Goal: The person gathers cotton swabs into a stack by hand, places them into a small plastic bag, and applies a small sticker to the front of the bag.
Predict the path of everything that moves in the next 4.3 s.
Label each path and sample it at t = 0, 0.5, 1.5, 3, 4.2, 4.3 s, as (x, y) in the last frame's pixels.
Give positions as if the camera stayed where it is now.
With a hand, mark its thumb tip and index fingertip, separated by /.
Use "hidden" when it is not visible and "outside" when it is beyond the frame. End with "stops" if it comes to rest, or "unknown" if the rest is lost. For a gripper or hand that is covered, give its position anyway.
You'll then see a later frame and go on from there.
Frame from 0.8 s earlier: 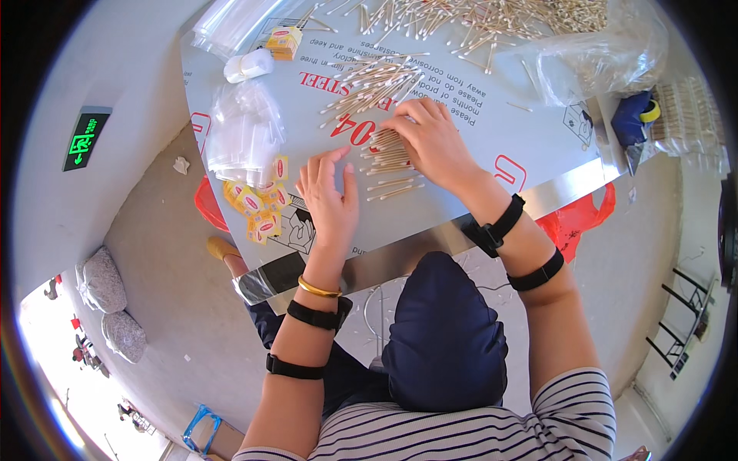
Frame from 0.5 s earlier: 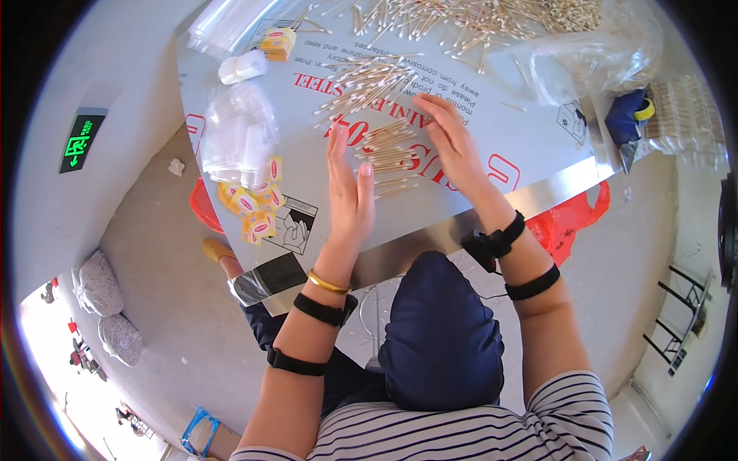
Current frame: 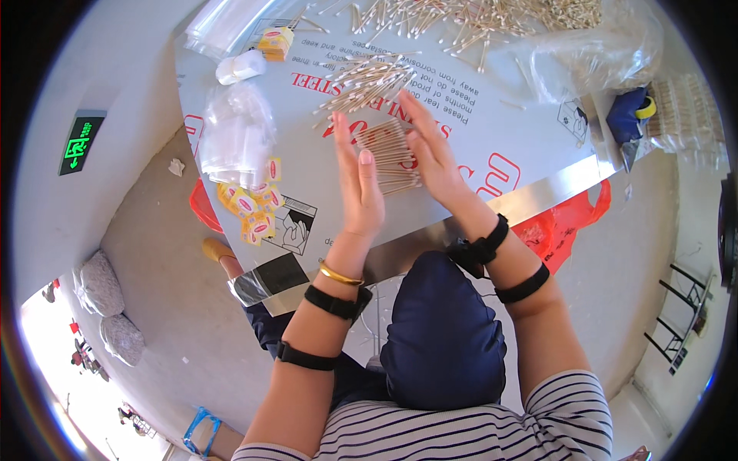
left hand: (360, 150)/(340, 114) (370, 151)/(374, 116) (358, 175)/(336, 134) (384, 155)/(376, 125) (408, 165)/(379, 124) unknown
right hand: (406, 139)/(400, 100) (417, 186)/(416, 135) (411, 154)/(402, 114) (447, 138)/(446, 104) (441, 139)/(441, 105) (440, 139)/(440, 105)

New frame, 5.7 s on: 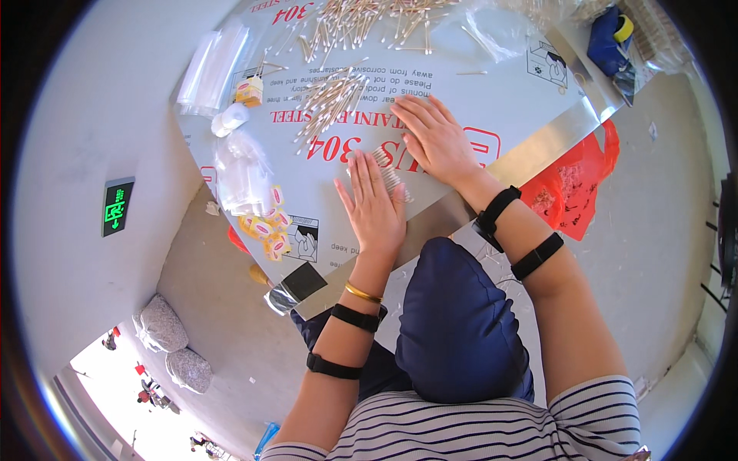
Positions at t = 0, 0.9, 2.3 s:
small bunch of loose cotton swabs: (332, 109) (332, 109) (359, 134)
left hand: (401, 185)/(365, 154) (320, 144)/(301, 124) (351, 165)/(353, 149)

